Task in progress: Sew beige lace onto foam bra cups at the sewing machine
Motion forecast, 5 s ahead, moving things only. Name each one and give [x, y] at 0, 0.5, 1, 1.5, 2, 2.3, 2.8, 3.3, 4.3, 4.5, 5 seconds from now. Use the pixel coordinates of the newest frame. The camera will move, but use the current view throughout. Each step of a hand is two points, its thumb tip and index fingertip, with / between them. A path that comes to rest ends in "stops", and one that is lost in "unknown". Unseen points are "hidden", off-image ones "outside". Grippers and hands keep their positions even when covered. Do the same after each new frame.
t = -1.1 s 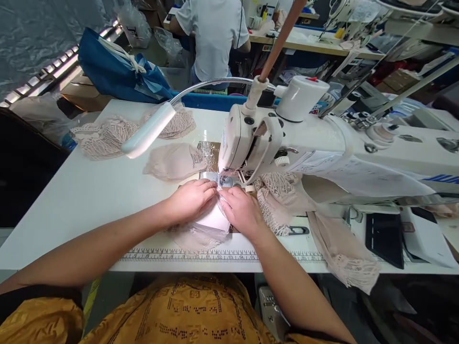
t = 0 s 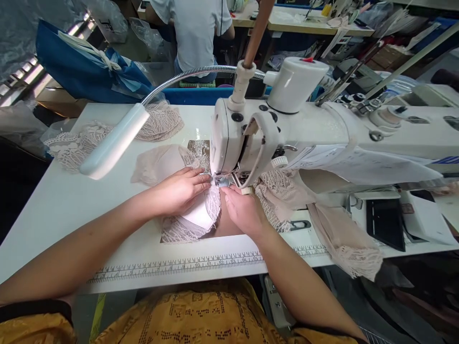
beige foam bra cup with lace: [193, 212] [193, 213] [192, 210] [191, 210] [190, 209] [190, 204] [189, 199] [190, 197] [190, 196] stops
left hand: [202, 194]/[213, 188] [209, 200]/[213, 194] [211, 203]/[219, 197] [211, 208]/[218, 200] [210, 207]/[219, 198] [209, 202]/[219, 192] [209, 201]/[219, 192] [190, 179]/[183, 173] [195, 190]/[196, 184] [192, 190]/[192, 184] [204, 197]/[215, 195]
right hand: [228, 194]/[219, 188] [225, 199]/[214, 196] [230, 196]/[218, 190] [226, 200]/[215, 195] [225, 199]/[215, 193] [224, 196]/[216, 188] [227, 197]/[217, 189] [214, 210]/[210, 206] [213, 209]/[210, 200] stops

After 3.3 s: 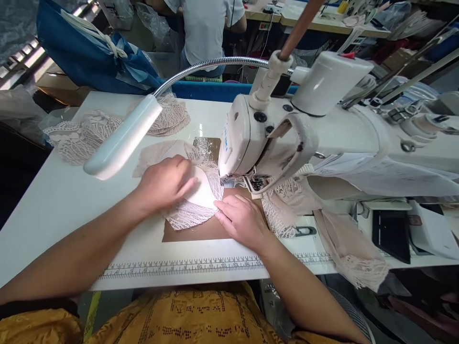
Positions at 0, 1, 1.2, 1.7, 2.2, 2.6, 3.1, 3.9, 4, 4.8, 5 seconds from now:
beige foam bra cup with lace: [195, 196] [194, 196] [195, 195] [193, 192] [193, 193] [195, 192] [194, 188] [194, 185] [194, 185] [194, 182] [195, 180]
left hand: [195, 177]/[188, 171] [200, 189]/[201, 183] [197, 189]/[197, 183] [209, 197]/[219, 195] [208, 200]/[221, 194] [210, 196]/[221, 188] [213, 193]/[220, 182] [211, 197]/[221, 190] [212, 197]/[222, 189] [213, 200]/[221, 186] [213, 200]/[221, 185]
right hand: [218, 211]/[214, 206] [217, 210]/[215, 200] [217, 210]/[215, 199] [219, 209]/[216, 201] [228, 200]/[219, 190] [229, 197]/[221, 188] [229, 198]/[220, 188] [231, 199]/[220, 192] [232, 199]/[221, 190] [233, 202]/[221, 194] [234, 202]/[222, 194]

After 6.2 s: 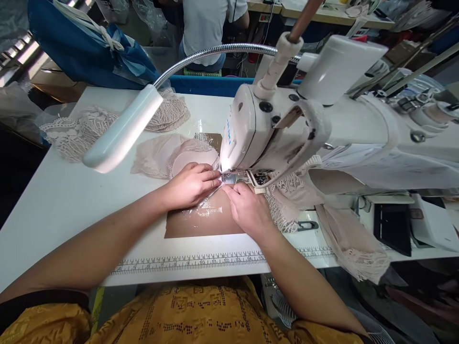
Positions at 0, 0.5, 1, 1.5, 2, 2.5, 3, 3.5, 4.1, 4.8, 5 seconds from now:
beige foam bra cup with lace: [196, 171] [192, 170] [203, 196] [201, 196] [197, 201] [198, 198] [193, 189] [190, 180] [187, 175] [189, 208] [193, 220]
black thread snips: [308, 226] [308, 226] [308, 226] [308, 226] [308, 226] [308, 226] [308, 226] [308, 226] [308, 226] [308, 226] [293, 235]
left hand: [216, 189]/[223, 183] [213, 189]/[217, 173] [217, 217]/[214, 199] [215, 202]/[203, 210] [215, 206]/[215, 204] [217, 206]/[222, 192] [213, 201]/[221, 193] [208, 189]/[218, 181] [206, 182]/[210, 171] [192, 223]/[200, 228] [193, 252]/[209, 239]
right hand: [235, 195]/[222, 187] [234, 194]/[223, 186] [233, 195]/[222, 189] [236, 199]/[221, 188] [227, 205]/[229, 215] [228, 205]/[230, 215] [227, 204]/[222, 201] [226, 202]/[220, 195] [223, 202]/[218, 189] [305, 238]/[297, 223] [298, 236]/[287, 222]

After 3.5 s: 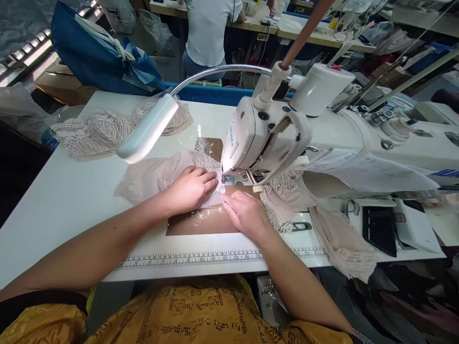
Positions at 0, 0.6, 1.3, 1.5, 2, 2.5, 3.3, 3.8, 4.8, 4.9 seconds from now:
beige foam bra cup with lace: [192, 181] [189, 176] [191, 206] [196, 216] [192, 214] [198, 224] [200, 201] [200, 195] [197, 185] [197, 185]
black thread snips: [301, 226] [301, 226] [301, 226] [289, 234] [289, 248] [252, 248] [227, 207] stops
left hand: [209, 189]/[218, 183] [207, 183]/[211, 173] [194, 220]/[201, 226] [196, 246]/[210, 234] [198, 192]/[202, 175] [202, 199]/[211, 189] [208, 199]/[224, 190] [205, 191]/[221, 186] [207, 195]/[222, 189] [207, 196]/[222, 192]
right hand: [225, 202]/[220, 196] [223, 202]/[218, 191] [299, 237]/[292, 224] [293, 236]/[282, 223] [301, 252]/[283, 229] [249, 232]/[247, 239] [229, 205]/[220, 193] [231, 207]/[220, 194] [231, 202]/[222, 189] [232, 204]/[220, 190]

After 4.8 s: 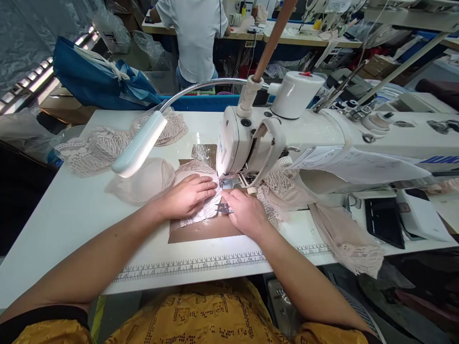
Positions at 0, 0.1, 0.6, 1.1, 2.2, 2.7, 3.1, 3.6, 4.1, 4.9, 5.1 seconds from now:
beige foam bra cup with lace: [196, 191] [196, 191] [196, 192] [197, 190] [198, 243] [199, 243] [200, 243] [201, 245] [202, 248] [213, 245] [210, 247]
black thread snips: [225, 208] [225, 208] [226, 208] [227, 201] [225, 204] [222, 211] [224, 211] [223, 211] [218, 213] [232, 217] [230, 223]
left hand: [206, 200]/[220, 193] [206, 201]/[220, 196] [209, 202]/[220, 195] [205, 199]/[209, 185] [211, 216]/[211, 213] [214, 215]/[213, 215] [216, 216]/[214, 216] [216, 219]/[213, 219] [216, 221]/[217, 219] [183, 238]/[189, 223] [198, 234]/[204, 215]
right hand: [230, 206]/[221, 193] [231, 208]/[219, 194] [230, 207]/[222, 198] [232, 204]/[221, 190] [226, 206]/[214, 193] [218, 216]/[212, 207] [218, 216]/[214, 209] [218, 217]/[214, 210] [212, 218]/[209, 200] [218, 220]/[215, 222] [217, 228]/[214, 227]

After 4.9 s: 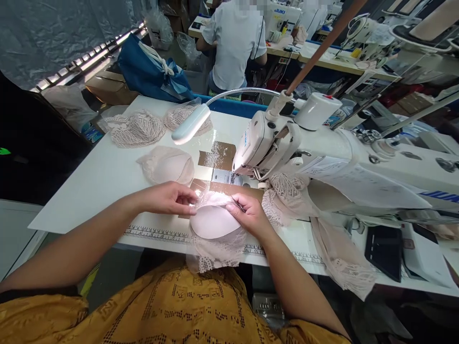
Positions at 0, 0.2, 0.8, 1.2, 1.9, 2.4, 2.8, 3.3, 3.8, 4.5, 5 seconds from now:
beige foam bra cup with lace: [167, 166] [167, 166] [174, 173] [176, 198] [176, 206] [177, 202] [179, 207] [179, 208] [181, 209] [180, 213] [182, 216]
beige foam bra cup with lace: [217, 227] [213, 229] [217, 228] [226, 232] [232, 243] stops
black thread snips: [240, 205] [237, 209] [246, 202] [235, 223] [214, 189] [214, 201] [217, 191] [224, 182] [214, 191] stops
left hand: [196, 212]/[200, 204] [208, 212]/[215, 200] [198, 177]/[200, 177] [193, 181]/[195, 178] [200, 189]/[207, 180] [188, 187]/[188, 183] [201, 194]/[200, 190] [206, 193]/[206, 195] [208, 193]/[210, 196] [210, 197]/[209, 200] [212, 199]/[209, 203]
right hand: [227, 205]/[224, 207] [225, 210]/[222, 211] [236, 202]/[237, 188] [244, 228]/[231, 231] [205, 193]/[210, 198] [206, 204]/[205, 204] [207, 191]/[210, 196] [223, 182]/[218, 179] [208, 195]/[207, 189] [209, 194]/[209, 192] [209, 191]/[212, 192]

